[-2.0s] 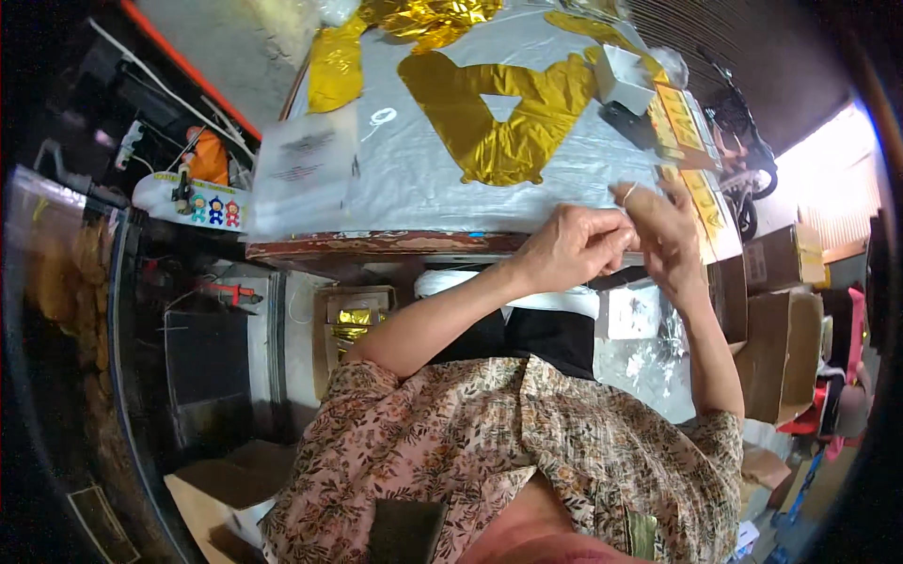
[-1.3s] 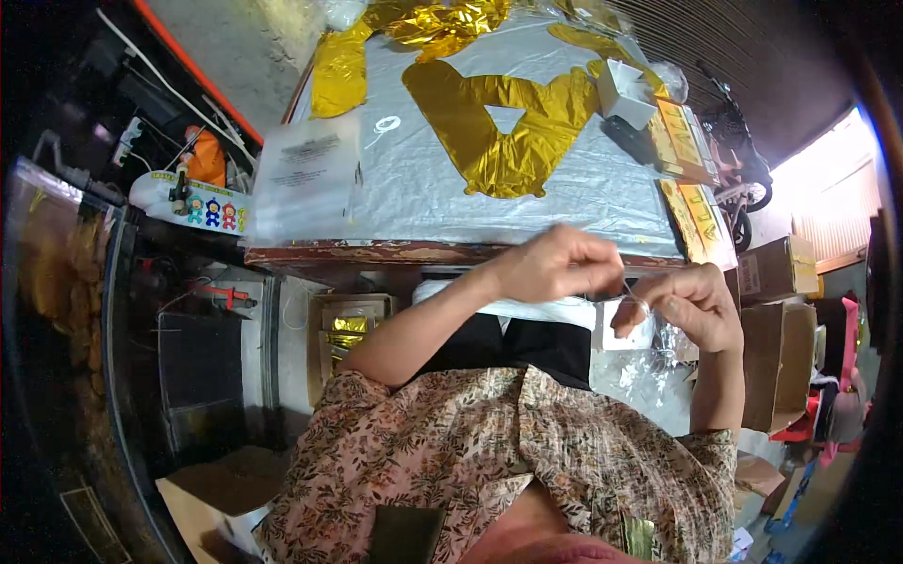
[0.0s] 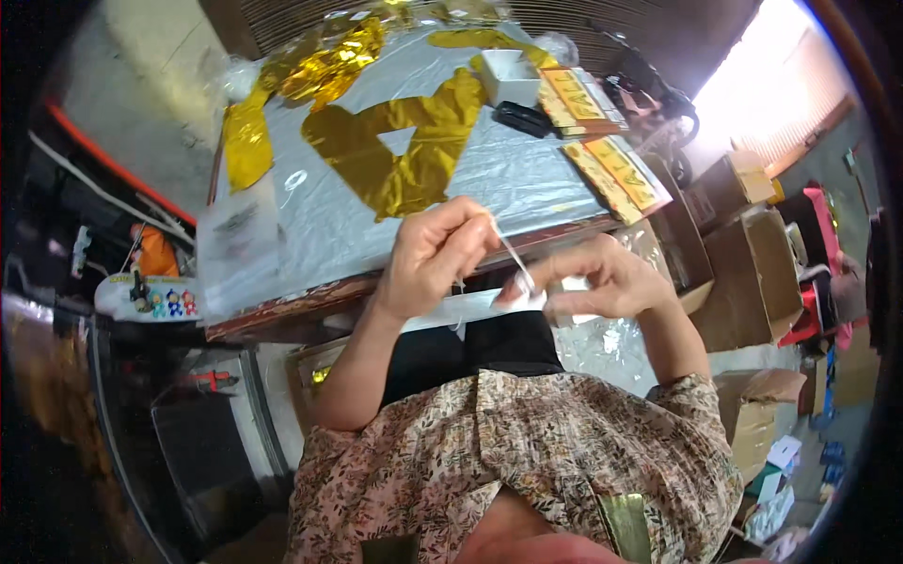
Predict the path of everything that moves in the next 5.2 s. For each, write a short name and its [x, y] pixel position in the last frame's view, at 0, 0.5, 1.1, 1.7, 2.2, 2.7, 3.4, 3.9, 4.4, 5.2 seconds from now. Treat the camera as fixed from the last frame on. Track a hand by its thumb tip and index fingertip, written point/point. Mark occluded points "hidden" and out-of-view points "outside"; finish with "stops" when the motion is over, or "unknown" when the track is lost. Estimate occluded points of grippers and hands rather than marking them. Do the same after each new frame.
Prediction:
long white string skein: [470, 306] [470, 306] [470, 306] [470, 306] [470, 306] [470, 306] [470, 306] [470, 306] [470, 306] [465, 327]
small white string coil: [526, 285] [529, 174] [500, 244] [486, 262] [476, 270] [481, 292] [482, 303] [308, 154] hidden hidden
left hand: [487, 233]/[494, 253] [501, 228]/[503, 257] [479, 221]/[489, 237] [475, 262]/[465, 272] [461, 263]/[470, 251] [470, 304]/[475, 293] [466, 310]/[464, 301] [297, 159]/[301, 163] [273, 158]/[264, 151] [405, 343]/[408, 323]
right hand: [557, 303]/[520, 258] [545, 257]/[518, 185] [517, 260]/[498, 242] [487, 267]/[486, 275] [479, 267]/[474, 275] [483, 304]/[481, 306] [487, 323]/[478, 306] [575, 260]/[569, 261] [574, 305]/[571, 290] [559, 313]/[550, 292]

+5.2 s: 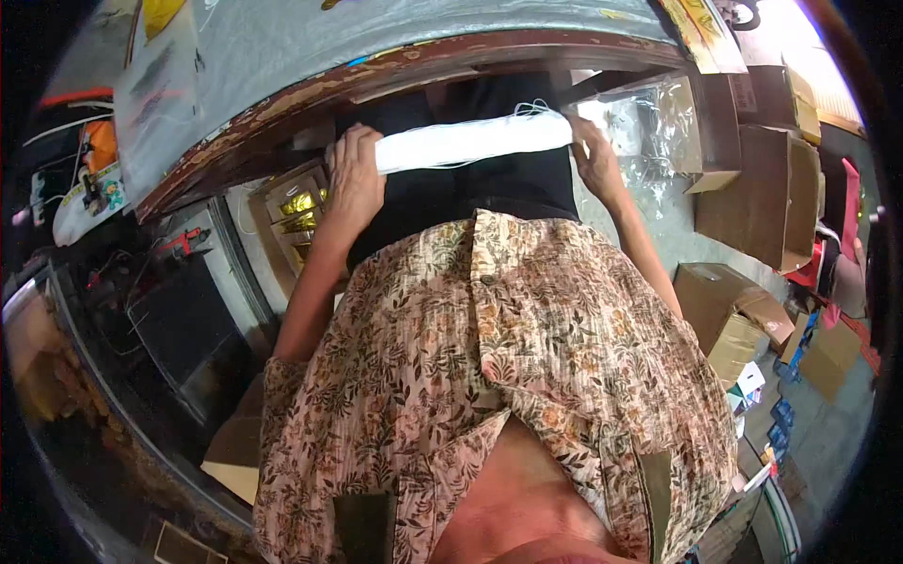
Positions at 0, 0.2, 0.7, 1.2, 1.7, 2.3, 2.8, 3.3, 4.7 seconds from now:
long white string skein: [459, 142] [462, 140] [481, 133] [456, 133] stops
left hand: [377, 161]/[382, 135] [425, 142]/[441, 111] [491, 120]/[487, 116] [493, 107]/[490, 104] [493, 113]/[490, 110] [486, 117]/[486, 110] [470, 109]/[474, 95] [449, 96]/[449, 81] outside
right hand: [579, 144]/[572, 116] [576, 149]/[570, 113] [608, 135]/[605, 115] [520, 106]/[513, 97] [516, 104]/[513, 102] [512, 109]/[510, 102] [507, 111]/[509, 113] [519, 122]/[517, 116] outside

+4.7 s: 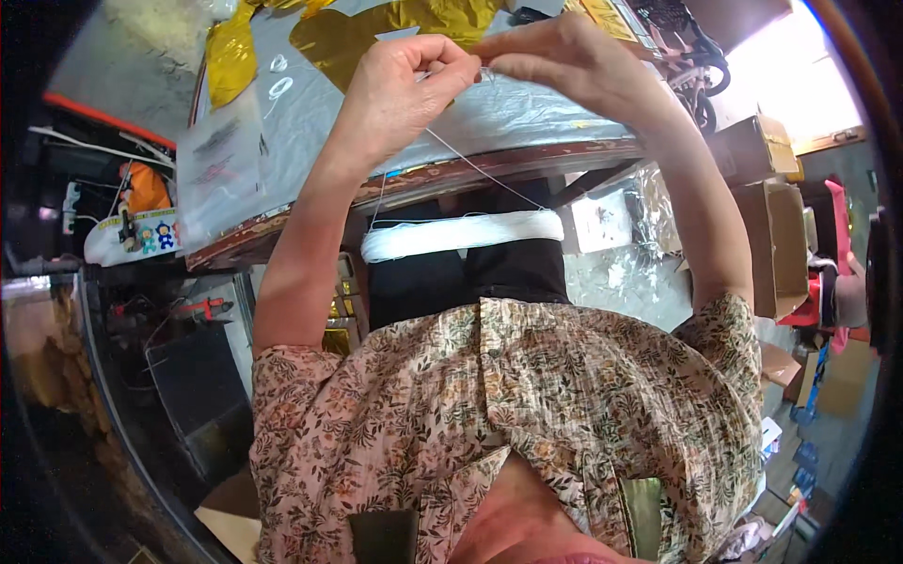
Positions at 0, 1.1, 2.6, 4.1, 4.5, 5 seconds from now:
small white string coil: [483, 70] [534, 28] [498, 36] [465, 88] [445, 142] [429, 163]
left hand: [473, 68]/[471, 79] [523, 116]/[529, 143] [482, 96]/[496, 128] [453, 96]/[462, 85] [468, 156]/[466, 138] [443, 171]/[433, 164]
right hand: [502, 61]/[483, 41] [575, 72]/[541, 57] [554, 128]/[524, 68] [495, 89]/[476, 110] [485, 142]/[475, 156] [489, 117]/[474, 112]

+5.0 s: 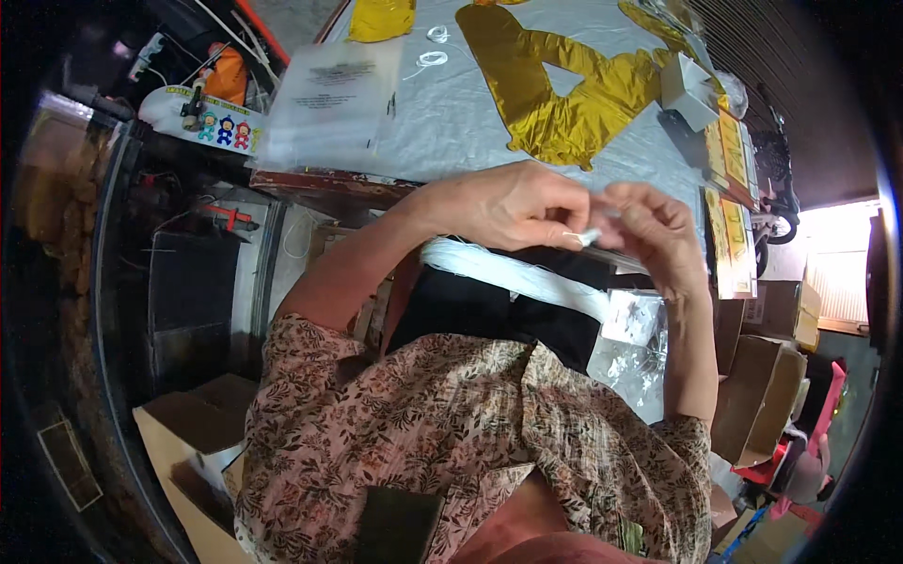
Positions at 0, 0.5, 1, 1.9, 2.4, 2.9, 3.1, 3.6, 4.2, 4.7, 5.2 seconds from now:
small white string coil: [587, 237] [440, 19] hidden hidden hidden [438, 19] stops
small white string coil: hidden hidden hidden hidden hidden [631, 223] [634, 219] [641, 205] [657, 226] [677, 253] [684, 209]
left hand: [570, 235]/[563, 223] [438, 10]/[431, 23] [481, 130]/[484, 125] [492, 260]/[495, 252] [601, 301]/[610, 290] [626, 219]/[614, 223] [635, 209]/[620, 207] [635, 209]/[619, 212] [635, 221]/[627, 226] [634, 249]/[618, 264] [629, 230]/[621, 254]
right hand: [628, 209]/[613, 194] [644, 226]/[645, 207] [648, 221]/[648, 206] [565, 295]/[571, 269] [625, 263]/[626, 253] [653, 237]/[647, 216] [637, 236]/[630, 222] [667, 215]/[643, 198] [670, 232]/[653, 240] [688, 268]/[670, 258] [673, 268]/[664, 223]

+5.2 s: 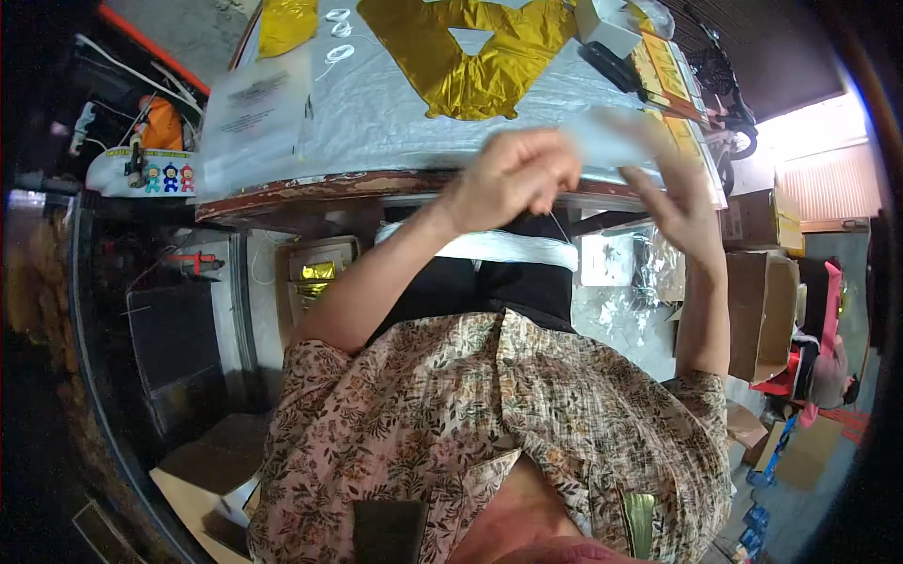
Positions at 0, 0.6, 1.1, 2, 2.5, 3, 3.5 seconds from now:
small white string coil: [615, 124] [597, 114] [642, 100] [589, 108] [589, 141] [551, 213] [522, 257]
left hand: [561, 159]/[561, 187] [565, 154]/[557, 181] [572, 149]/[565, 178] [563, 140]/[555, 164] [534, 129]/[551, 105] [530, 217]/[537, 209] [507, 223]/[503, 214]
right hand: [621, 188]/[599, 145] [613, 209]/[596, 152] [629, 182]/[607, 112] [591, 190]/[577, 139] [593, 151]/[573, 145] [554, 229]/[544, 222] [608, 152]/[599, 141]

